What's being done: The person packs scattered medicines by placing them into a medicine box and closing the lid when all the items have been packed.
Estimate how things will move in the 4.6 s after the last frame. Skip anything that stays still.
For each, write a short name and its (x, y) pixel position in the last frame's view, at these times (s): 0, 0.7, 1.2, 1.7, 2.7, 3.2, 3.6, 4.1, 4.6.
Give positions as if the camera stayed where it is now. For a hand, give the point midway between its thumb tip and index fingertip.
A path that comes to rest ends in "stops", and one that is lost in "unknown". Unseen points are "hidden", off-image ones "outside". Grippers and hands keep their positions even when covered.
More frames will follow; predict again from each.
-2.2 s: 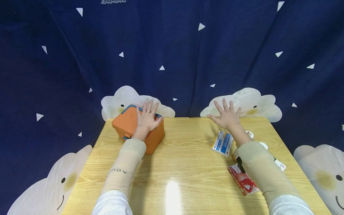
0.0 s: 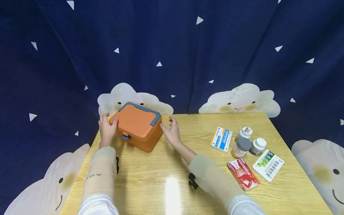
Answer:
orange medicine box with blue handle: (137, 127) (136, 127) (136, 127) (137, 127) (143, 131) (147, 132) (149, 134) (154, 135) (159, 137)
left hand: (115, 116) (114, 116) (117, 117) (117, 119) (124, 127) (128, 130) (130, 133) (135, 135) (140, 138)
right hand: (167, 120) (157, 123) (156, 124) (157, 124) (166, 125) (171, 125) (174, 126) (178, 126) (183, 127)

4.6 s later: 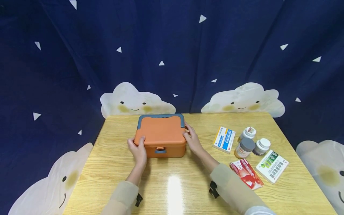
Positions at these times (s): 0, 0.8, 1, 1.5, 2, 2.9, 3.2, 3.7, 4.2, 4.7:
orange medicine box with blue handle: (161, 137) (170, 139) (173, 140) (179, 142) (183, 144) (186, 146) stops
left hand: (142, 138) (151, 141) (154, 142) (160, 144) (164, 146) (167, 147) (167, 147) (168, 143) (168, 145) (168, 145)
right hand: (186, 127) (195, 130) (198, 130) (205, 132) (209, 134) (213, 137) (213, 137) (212, 137) (207, 144) (208, 145)

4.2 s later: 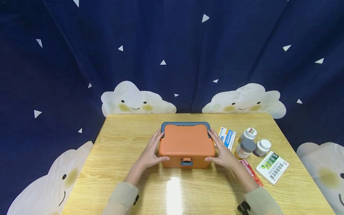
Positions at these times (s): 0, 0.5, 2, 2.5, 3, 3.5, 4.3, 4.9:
left hand: (168, 145) (169, 145) (169, 131) (169, 121) (169, 113) (168, 107) (163, 108) (164, 111)
right hand: (208, 145) (208, 145) (209, 131) (209, 122) (213, 115) (214, 109) (213, 107) (211, 112)

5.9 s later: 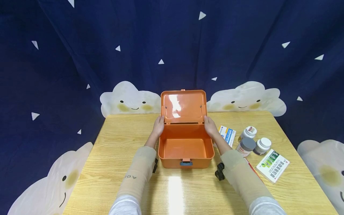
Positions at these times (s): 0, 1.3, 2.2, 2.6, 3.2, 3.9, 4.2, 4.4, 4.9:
left hand: (164, 115) (166, 121) (165, 120) (164, 119) (163, 131) (162, 138) stops

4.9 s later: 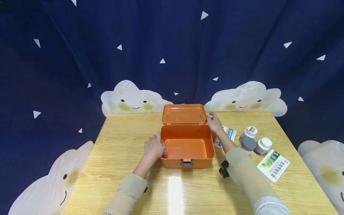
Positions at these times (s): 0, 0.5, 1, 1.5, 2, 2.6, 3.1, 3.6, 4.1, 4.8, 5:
blue and white medicine carton: (226, 139) (226, 139) (226, 139) (226, 139) (225, 138) (226, 138) (225, 138) (225, 137) (224, 133) (224, 125) (222, 123)
right hand: (210, 113) (216, 114) (221, 122) (223, 127) (224, 131) (224, 133) (224, 133) (224, 132) (223, 127) (222, 119) (221, 117)

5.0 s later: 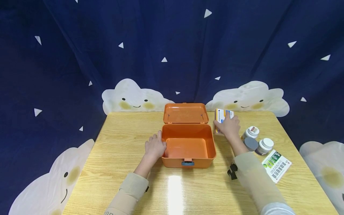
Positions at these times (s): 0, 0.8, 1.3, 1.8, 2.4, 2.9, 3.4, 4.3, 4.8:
blue and white medicine carton: (224, 122) (218, 117) (208, 119) (198, 122) (189, 127) (187, 132) (185, 135) (182, 138) (180, 141)
right hand: (223, 117) (216, 111) (206, 113) (195, 118) (186, 125) (184, 131) (181, 135) (178, 140) (176, 143)

